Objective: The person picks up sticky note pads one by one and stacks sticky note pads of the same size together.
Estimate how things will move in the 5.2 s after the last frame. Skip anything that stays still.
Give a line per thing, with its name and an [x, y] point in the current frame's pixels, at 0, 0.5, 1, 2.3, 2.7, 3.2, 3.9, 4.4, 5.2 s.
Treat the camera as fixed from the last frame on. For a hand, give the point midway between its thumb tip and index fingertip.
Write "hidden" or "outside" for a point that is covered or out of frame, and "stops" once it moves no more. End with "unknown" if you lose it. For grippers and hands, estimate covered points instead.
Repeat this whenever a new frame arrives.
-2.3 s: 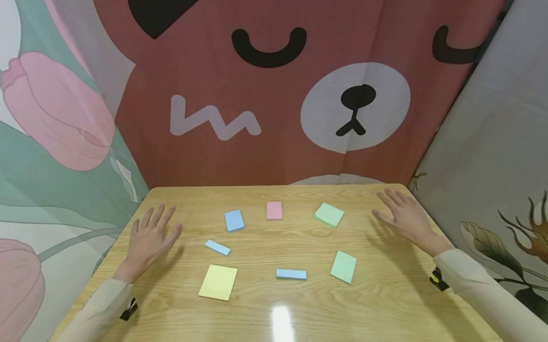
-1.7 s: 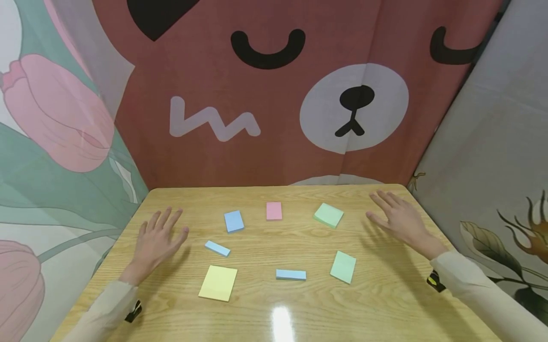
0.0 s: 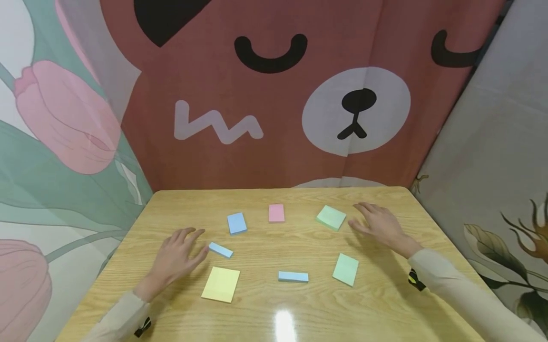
left hand: [207, 241] [206, 244] [210, 247] [216, 266] [217, 272] [218, 281] [218, 286] [221, 285] [225, 285]
right hand: [356, 214] [351, 215] [347, 215] [340, 213] [338, 214] [335, 218] stops

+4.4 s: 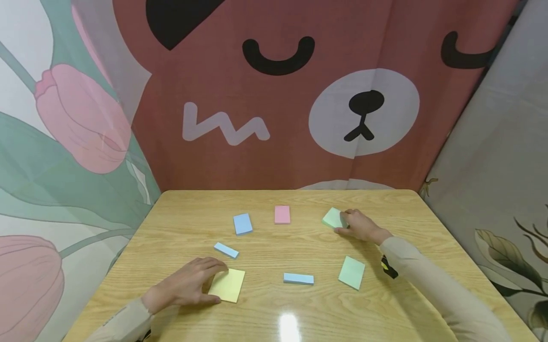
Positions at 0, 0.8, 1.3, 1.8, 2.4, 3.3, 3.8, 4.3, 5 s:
yellow square sticky note pad: [226, 284] [227, 282] [234, 280] [245, 277] [254, 276] [262, 276] stops
left hand: [226, 285] [230, 285] [237, 284] [245, 282] [255, 281] [264, 278] [258, 277] [254, 278] [253, 279]

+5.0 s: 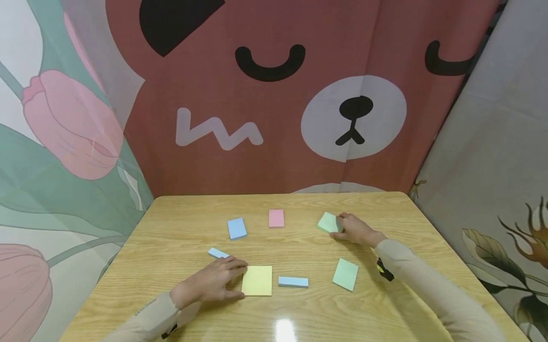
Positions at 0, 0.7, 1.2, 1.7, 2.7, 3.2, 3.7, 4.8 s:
green square sticky note pad: [331, 224] [331, 224] [330, 224] [330, 224] [327, 225] [322, 228] [316, 231] [309, 238]
right hand: [336, 228] [336, 231] [335, 231] [335, 229] [332, 228] [327, 231] [322, 233] [315, 240]

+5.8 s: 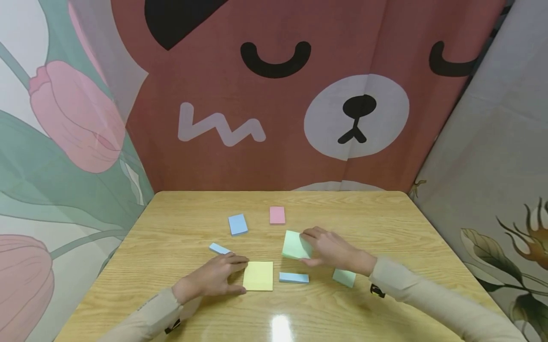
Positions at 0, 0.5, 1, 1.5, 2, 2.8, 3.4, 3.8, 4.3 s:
green square sticky note pad: [297, 245] [291, 249] [282, 255] [274, 260] [267, 264] [259, 272] stops
right hand: [303, 249] [297, 252] [287, 259] [279, 263] [272, 268] [265, 276] stops

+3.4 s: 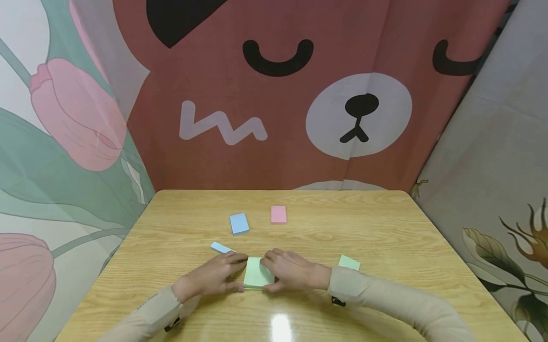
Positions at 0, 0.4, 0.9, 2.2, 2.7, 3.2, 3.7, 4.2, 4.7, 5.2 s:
right hand: [265, 277] [264, 278] [264, 279] [265, 275] [271, 273] [278, 270] [285, 272] [295, 280] [301, 277] [301, 277]

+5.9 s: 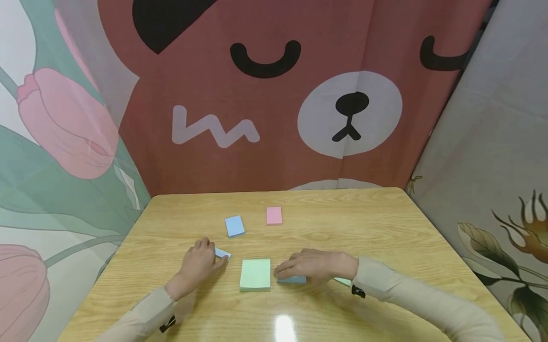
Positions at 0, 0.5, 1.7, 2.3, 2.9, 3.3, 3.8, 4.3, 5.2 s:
right hand: [295, 278] [295, 279] [295, 283] [292, 287] [292, 286] [291, 288] [290, 284] [290, 279] [288, 279]

